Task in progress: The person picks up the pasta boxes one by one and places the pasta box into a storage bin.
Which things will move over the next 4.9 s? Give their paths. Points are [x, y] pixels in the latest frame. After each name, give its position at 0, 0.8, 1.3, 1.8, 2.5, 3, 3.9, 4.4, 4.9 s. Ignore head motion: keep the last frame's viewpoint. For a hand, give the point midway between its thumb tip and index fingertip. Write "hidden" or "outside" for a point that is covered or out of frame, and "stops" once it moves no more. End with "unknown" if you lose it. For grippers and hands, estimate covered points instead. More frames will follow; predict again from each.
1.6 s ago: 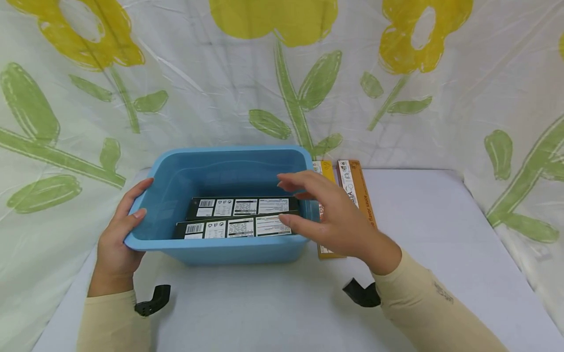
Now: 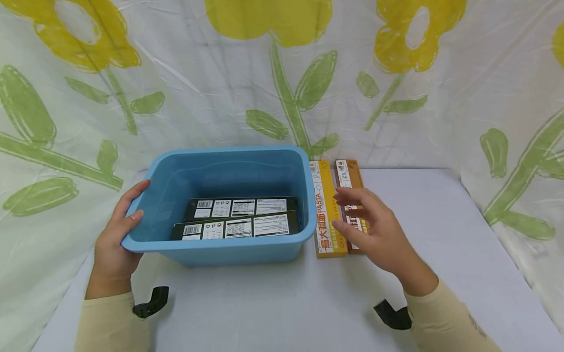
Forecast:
brown pasta box: [353, 205] [353, 205] [353, 205] [353, 205] [354, 203] [353, 203] [356, 198] [362, 193] [364, 193]
right hand: [332, 208] [349, 214] [357, 216] [359, 219] [357, 230] [356, 232] [365, 224] [378, 216] [377, 214]

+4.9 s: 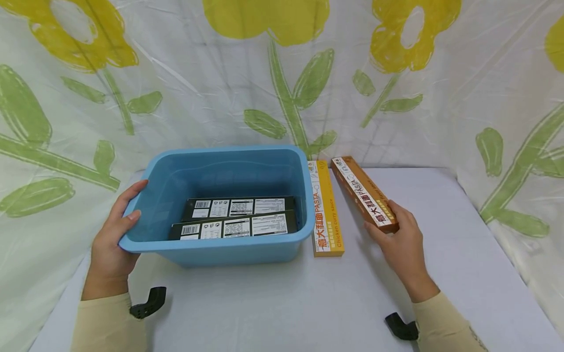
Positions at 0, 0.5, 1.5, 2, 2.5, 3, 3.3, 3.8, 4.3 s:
brown pasta box: [362, 192] [365, 191] [368, 177] [364, 171] [356, 171] [348, 175] [340, 180] [330, 189] [317, 190]
right hand: [375, 213] [380, 211] [387, 204] [389, 205] [388, 212] [385, 217] [377, 219] [371, 224] [359, 224]

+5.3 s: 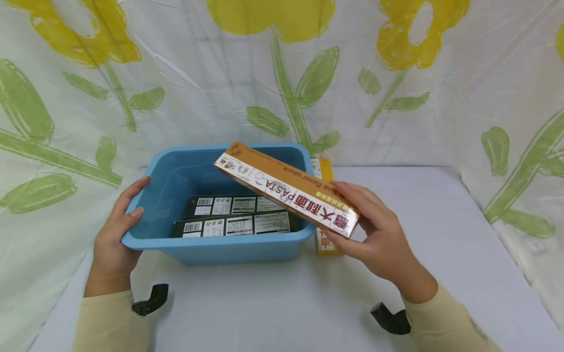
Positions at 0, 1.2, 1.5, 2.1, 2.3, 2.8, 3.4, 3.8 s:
brown pasta box: [287, 187] [264, 193] [262, 195] [259, 194] [258, 192] [251, 191] [238, 187] [232, 187]
right hand: [328, 212] [295, 204] [289, 201] [277, 193] [277, 188] [271, 186] [260, 182] [255, 181]

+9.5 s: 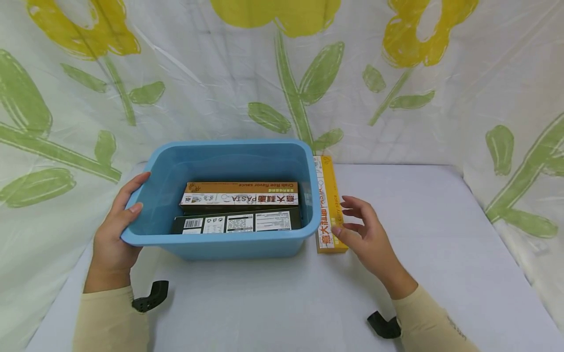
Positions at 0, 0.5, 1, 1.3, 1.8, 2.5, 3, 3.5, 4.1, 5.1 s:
yellow pasta box: [329, 202] [329, 202] [328, 201] [328, 201] [328, 201] [328, 201] [332, 196] [339, 193] stops
right hand: [335, 212] [329, 220] [326, 228] [322, 231] [321, 231] [325, 230] [334, 224] [347, 219] [346, 218] [350, 215]

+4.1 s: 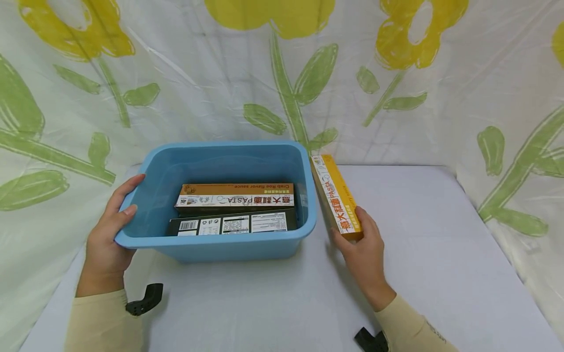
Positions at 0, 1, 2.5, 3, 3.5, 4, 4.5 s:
yellow pasta box: [335, 194] [336, 191] [345, 169] [341, 168] [335, 171] [322, 179] [306, 189]
right hand: [342, 219] [345, 215] [366, 209] [366, 212] [362, 216] [356, 221] [345, 228]

